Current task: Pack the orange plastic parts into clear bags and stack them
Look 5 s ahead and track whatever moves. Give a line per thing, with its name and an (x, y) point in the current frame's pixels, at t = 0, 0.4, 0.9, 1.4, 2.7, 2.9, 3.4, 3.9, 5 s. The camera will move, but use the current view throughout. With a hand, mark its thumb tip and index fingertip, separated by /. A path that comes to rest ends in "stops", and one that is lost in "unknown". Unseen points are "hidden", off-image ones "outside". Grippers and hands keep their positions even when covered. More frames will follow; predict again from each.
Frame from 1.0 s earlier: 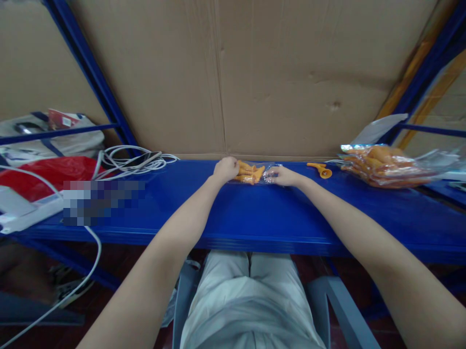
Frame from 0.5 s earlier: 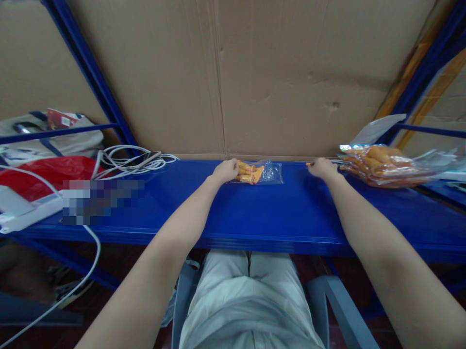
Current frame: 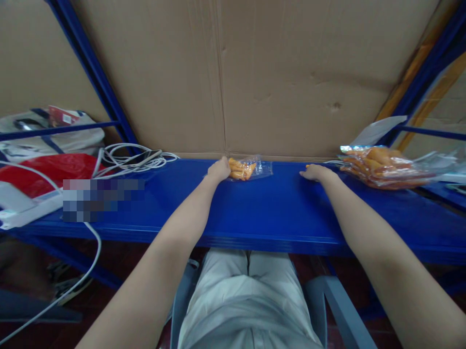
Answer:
clear bag of orange parts with colorful header: (246, 169) (246, 169) (245, 169) (245, 169) (251, 171) (253, 171) (255, 174) (259, 175) (250, 175)
orange plastic part: (304, 172) (288, 175) (287, 175) (281, 174) (272, 168) (275, 164) (268, 171) hidden hidden
left hand: (227, 163)/(227, 164) (227, 162)/(227, 164) (227, 163)/(227, 164) (227, 164)/(227, 164) (234, 165)/(234, 167) (236, 165)/(236, 167) (241, 165)/(245, 167) (255, 170)/(258, 168) unknown
right hand: (298, 172)/(304, 170) (299, 169)/(294, 165) (299, 177)/(288, 173) (289, 179)/(288, 177) (286, 172)/(282, 169) (286, 171)/(281, 168) (276, 176)/(273, 173) (272, 176)/(272, 174) (264, 176)/(265, 176)

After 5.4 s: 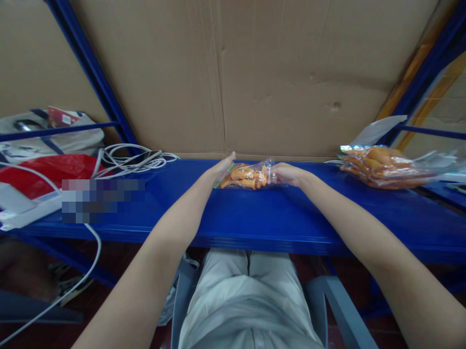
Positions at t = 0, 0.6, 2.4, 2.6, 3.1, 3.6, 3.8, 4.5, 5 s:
clear bag of orange parts with colorful header: (246, 176) (246, 179) (242, 173) (243, 175) (253, 182) (257, 186) stops
left hand: (232, 151)/(238, 157) (239, 158)/(242, 159) (234, 169)/(235, 165) (236, 163)/(234, 167) (238, 166)/(240, 170) (242, 166)/(240, 172) (240, 164)/(239, 168) (239, 167)/(239, 167) (237, 171)/(241, 168)
right hand: (263, 177)/(266, 177) (257, 179)/(263, 185) (260, 174)/(264, 176) (269, 169)/(271, 172) (277, 163)/(282, 168) (274, 169)/(275, 167) (274, 166)/(276, 164) (273, 167)/(272, 167) (271, 172)/(268, 169)

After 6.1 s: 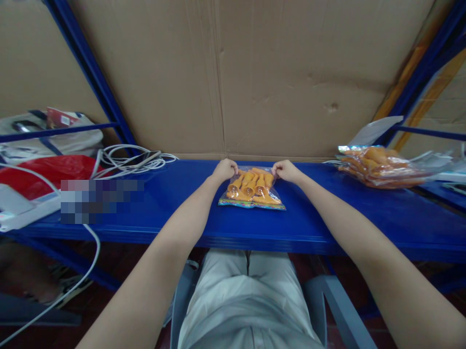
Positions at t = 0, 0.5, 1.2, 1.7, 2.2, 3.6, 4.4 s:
left hand: (230, 172)/(238, 175) (230, 170)/(237, 172) (235, 171)/(238, 174) (241, 172)/(239, 175) unknown
right hand: (277, 175)/(273, 175) (277, 171)/(271, 171) (277, 172)/(272, 173) (270, 169)/(271, 177) (264, 171)/(264, 171) (262, 173)/(259, 177) (267, 161)/(267, 164)

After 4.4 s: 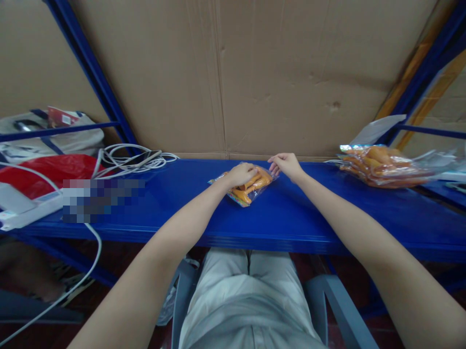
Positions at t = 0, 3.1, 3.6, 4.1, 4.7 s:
clear bag of orange parts with colorful header: (249, 185) (376, 150) stops
left hand: (255, 168)/(256, 172) (249, 159)/(251, 163) (251, 161)/(252, 164) (251, 163)/(250, 169) (205, 159)/(197, 149)
right hand: (268, 160)/(268, 163) (418, 144)/(436, 131) (383, 143)/(408, 152) (354, 137)/(372, 130) (291, 173)/(291, 168)

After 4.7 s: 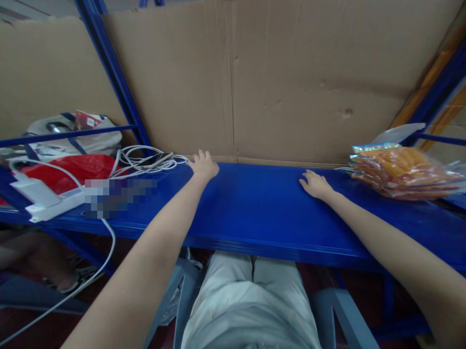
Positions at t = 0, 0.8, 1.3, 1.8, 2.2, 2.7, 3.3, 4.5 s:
clear bag of orange parts with colorful header: (393, 160) (393, 160) (393, 160) (393, 160) (393, 160) (393, 160) (397, 160) (300, 173)
left hand: (215, 162)/(207, 153) (182, 165)/(166, 160) (222, 174)/(219, 170) (220, 174)/(218, 170) unknown
right hand: (300, 179)/(300, 174) (301, 179)/(300, 177) (298, 180)/(297, 178) (298, 181)/(297, 178) (297, 181)/(297, 178) (301, 181)/(300, 175) (377, 158)/(353, 151) (297, 175)/(289, 184)

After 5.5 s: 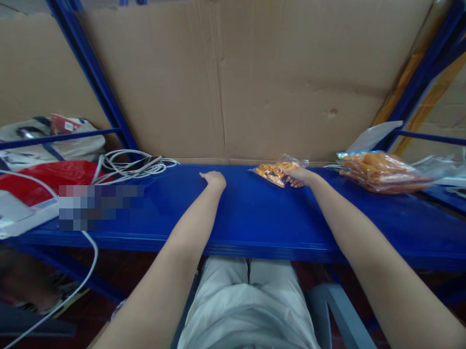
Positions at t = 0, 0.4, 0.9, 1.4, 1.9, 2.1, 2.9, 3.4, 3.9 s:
clear bag of orange parts with colorful header: (278, 172) (272, 172) (267, 172) (256, 172) (256, 165) (257, 167) (256, 167) (265, 160) (262, 163)
left hand: (221, 180)/(218, 177) (232, 177)/(234, 168) (239, 175)/(241, 178) (236, 166)/(238, 174) (247, 169)/(246, 164) (248, 167)/(248, 168) (248, 168)/(245, 168) (250, 163)/(249, 163) (247, 162)/(249, 165)
right hand: (282, 170)/(285, 178) (277, 172)/(276, 174) (277, 171)/(276, 174) (262, 170)/(264, 171) (269, 165)/(267, 168) (270, 164)/(268, 167) (273, 163)/(271, 166) (275, 151)/(276, 161) (272, 157)/(274, 161)

